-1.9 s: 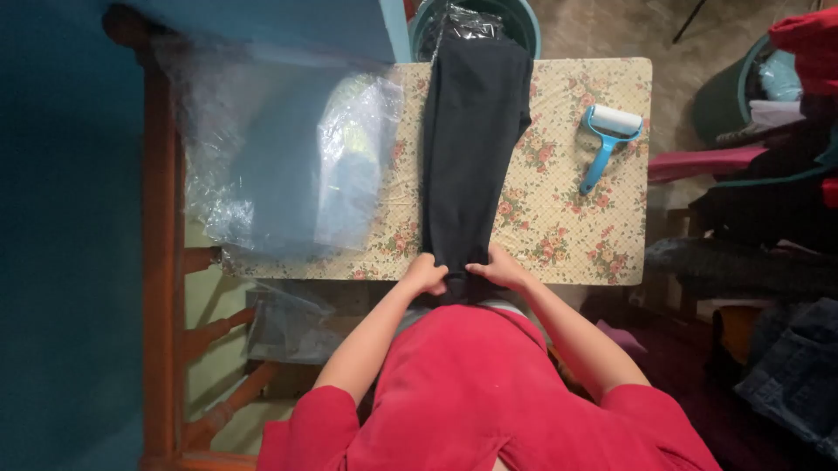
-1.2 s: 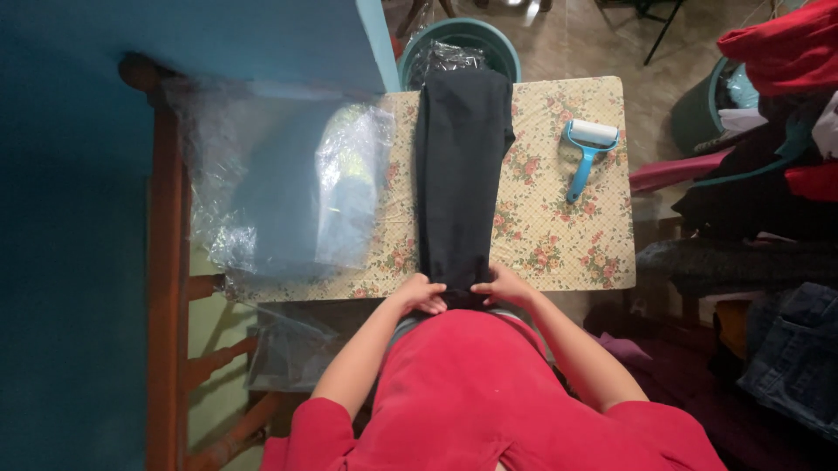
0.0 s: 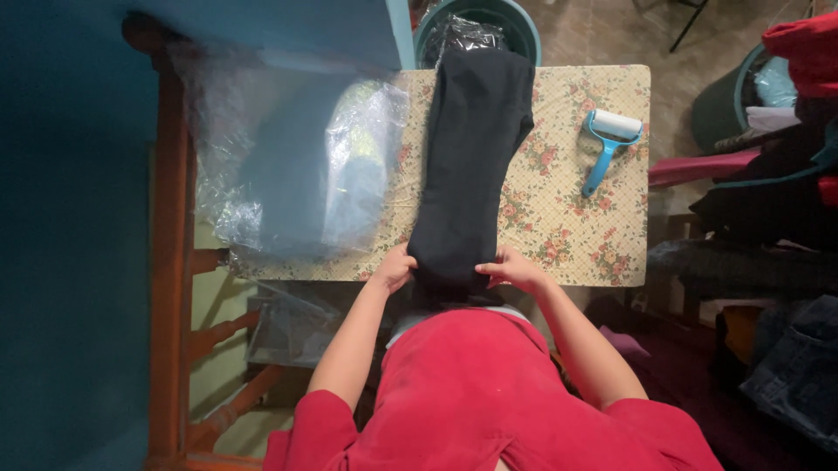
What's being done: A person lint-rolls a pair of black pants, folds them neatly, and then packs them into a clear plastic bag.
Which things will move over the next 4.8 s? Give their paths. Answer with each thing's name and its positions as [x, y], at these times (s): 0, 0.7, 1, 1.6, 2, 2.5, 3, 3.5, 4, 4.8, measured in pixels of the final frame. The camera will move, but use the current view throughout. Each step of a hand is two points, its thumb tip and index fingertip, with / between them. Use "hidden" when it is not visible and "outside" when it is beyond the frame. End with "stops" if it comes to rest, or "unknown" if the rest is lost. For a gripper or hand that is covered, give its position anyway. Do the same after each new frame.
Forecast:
black pants: [469, 170] [466, 167] [465, 171] [474, 176] [476, 173] [481, 170] [483, 171] [485, 164] [484, 164] [473, 182]
left hand: [420, 269]/[432, 246] [413, 270]/[417, 262] [431, 251]/[424, 249] [448, 269]/[441, 273] [461, 250]/[456, 246] [455, 208]/[447, 207] [447, 190]/[444, 191] [441, 139]/[440, 145] [456, 150]/[448, 163] [443, 206]/[440, 209]
right hand: [474, 270]/[475, 267] [466, 275]/[475, 277] [466, 249]/[471, 245] [492, 267]/[500, 263] [495, 239]/[503, 246] [523, 164]/[529, 168] [530, 143]/[534, 141] [549, 99]/[554, 89] [543, 108]/[558, 94] [508, 187]/[509, 186]

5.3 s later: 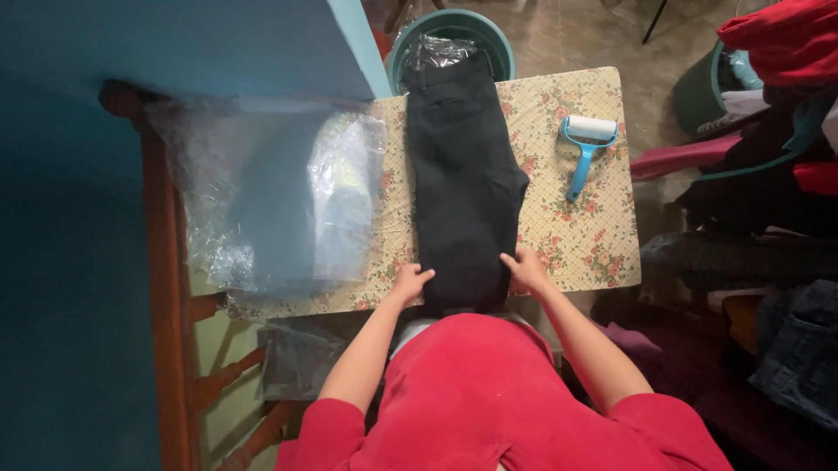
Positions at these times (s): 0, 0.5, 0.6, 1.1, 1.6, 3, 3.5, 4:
blue lint roller: [587, 149] [587, 149] [587, 149] [582, 152] [478, 199] [432, 106] [473, 141] [481, 72]
left hand: [434, 271]/[430, 272] [433, 258]/[428, 257] [437, 247]/[427, 243] [429, 222]/[418, 219] [428, 224]/[420, 223] stops
right hand: [501, 252]/[504, 256] [503, 255]/[511, 256] [527, 234]/[531, 230] [571, 167]/[597, 155] [477, 225]/[481, 216] [431, 128]/[443, 122] [474, 166]/[482, 153] [475, 88]/[479, 88]

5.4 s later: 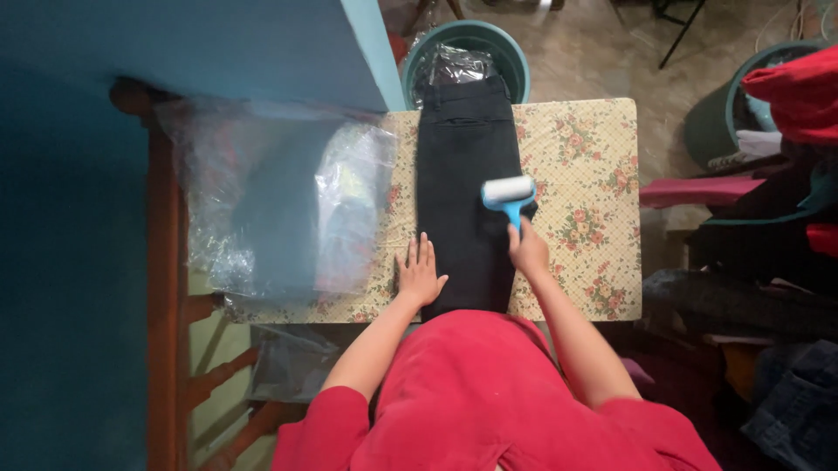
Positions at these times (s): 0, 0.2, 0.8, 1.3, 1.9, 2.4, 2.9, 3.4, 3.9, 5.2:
blue lint roller: [511, 208] [514, 155] [437, 230] [446, 182] [481, 167] [509, 248] [508, 249] [511, 245] [524, 169] [473, 236]
left hand: [447, 277]/[429, 244] [446, 278]/[428, 244] [436, 279]/[406, 246] [432, 283]/[407, 247] [430, 285]/[414, 250] [430, 292]/[421, 283] [431, 284]/[424, 278] [429, 278]/[426, 263] [429, 216]/[421, 204] [454, 296]/[435, 242]
right hand: [511, 226]/[515, 219] [511, 169]/[513, 170] [438, 258]/[443, 250] [446, 211]/[451, 204] [475, 185]/[482, 183] [507, 271]/[517, 266] [502, 274]/[509, 268] [500, 268]/[518, 246] [515, 193]/[524, 181] [476, 265]/[477, 254]

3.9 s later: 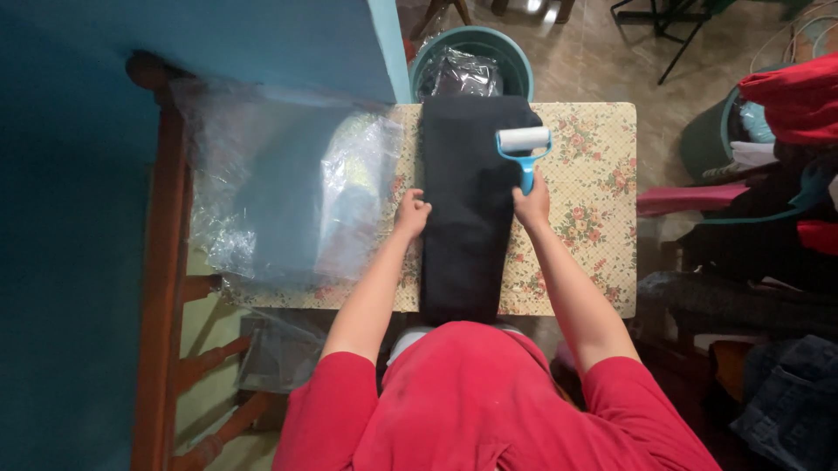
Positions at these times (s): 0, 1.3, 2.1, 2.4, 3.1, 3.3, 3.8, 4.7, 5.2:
blue lint roller: [526, 160] [474, 222] [462, 191] [447, 168] [482, 186] [515, 144] [564, 178] [575, 205] [575, 205]
left hand: [430, 204]/[423, 192] [452, 282]/[436, 228] [453, 283]/[436, 230] [455, 282]/[438, 229] [453, 284]/[436, 229] [452, 283]/[436, 228] [450, 283]/[435, 229] [440, 283]/[430, 283] [436, 232]/[429, 232]
right hand: [516, 184]/[526, 173] [475, 251]/[477, 241] [455, 219]/[459, 217] [439, 198]/[446, 198] [486, 211]/[493, 211] [509, 164]/[515, 169] [557, 200]/[563, 207] [486, 272]/[500, 256] [493, 222]/[502, 212]

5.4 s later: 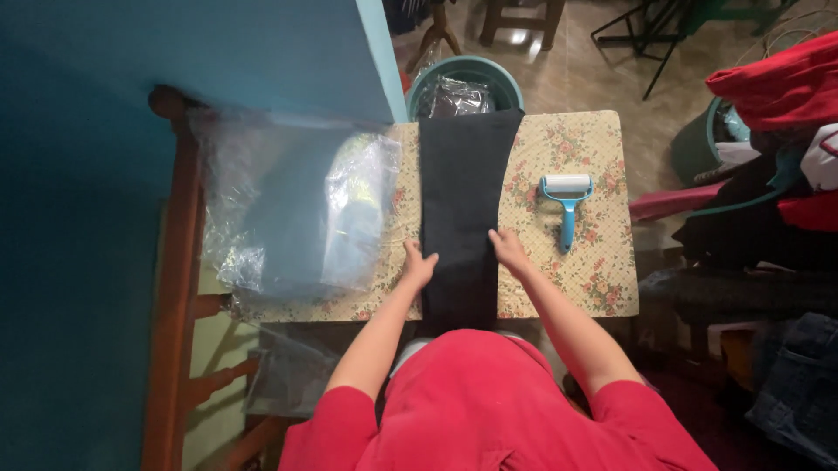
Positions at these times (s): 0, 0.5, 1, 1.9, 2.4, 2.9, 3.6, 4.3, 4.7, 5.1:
blue lint roller: [567, 204] [567, 204] [564, 204] [484, 177] [496, 137] [464, 157] [435, 220] [528, 188] [555, 216] [555, 216]
left hand: [437, 254]/[417, 242] [439, 276]/[432, 273] [436, 285]/[421, 268] [452, 295]/[436, 244] [451, 292]/[437, 244] [451, 291]/[437, 243] [451, 292]/[438, 244] [449, 294]/[436, 243] [444, 292]/[429, 242] [437, 299]/[426, 294]
right hand: [487, 229]/[488, 234] [485, 267]/[488, 274] [554, 227]/[581, 210] [478, 191]/[487, 195] [491, 155]/[500, 148] [467, 176]/[464, 175] [439, 243]/[440, 235] [524, 209]/[531, 203] [538, 245]/[546, 228] [483, 270]/[490, 259]

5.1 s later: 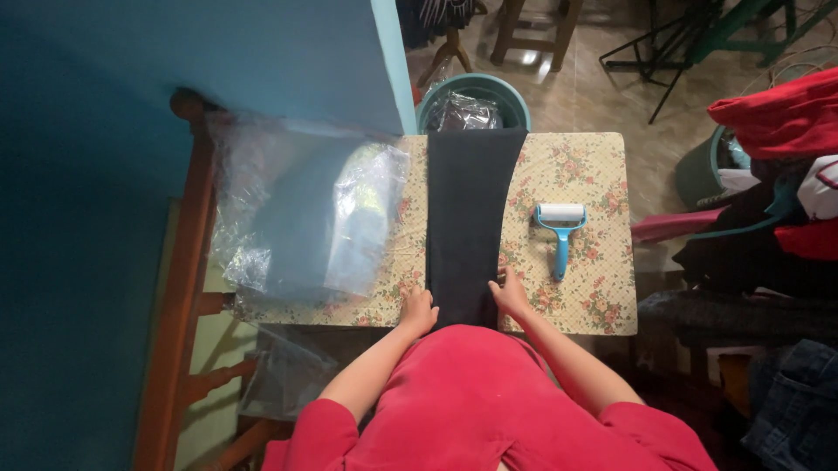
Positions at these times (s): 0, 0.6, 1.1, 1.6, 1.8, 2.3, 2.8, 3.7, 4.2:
blue lint roller: [562, 233] [562, 233] [562, 233] [562, 233] [562, 233] [562, 233] [561, 230] [497, 174] [477, 199]
left hand: [440, 309]/[430, 303] [435, 303]/[429, 307] [445, 298]/[437, 294] [443, 249]/[444, 245] [452, 243]/[447, 238] [450, 281]/[446, 283] [443, 286]/[432, 281] [442, 282]/[447, 232] [443, 281]/[446, 231]
right hand: [487, 283]/[495, 271] [487, 283]/[495, 283] [486, 284]/[491, 287] [487, 234]/[488, 238] [483, 219]/[482, 222] [475, 281]/[478, 288] [546, 249]/[578, 233] [492, 192]/[500, 190] [470, 223]/[483, 211]

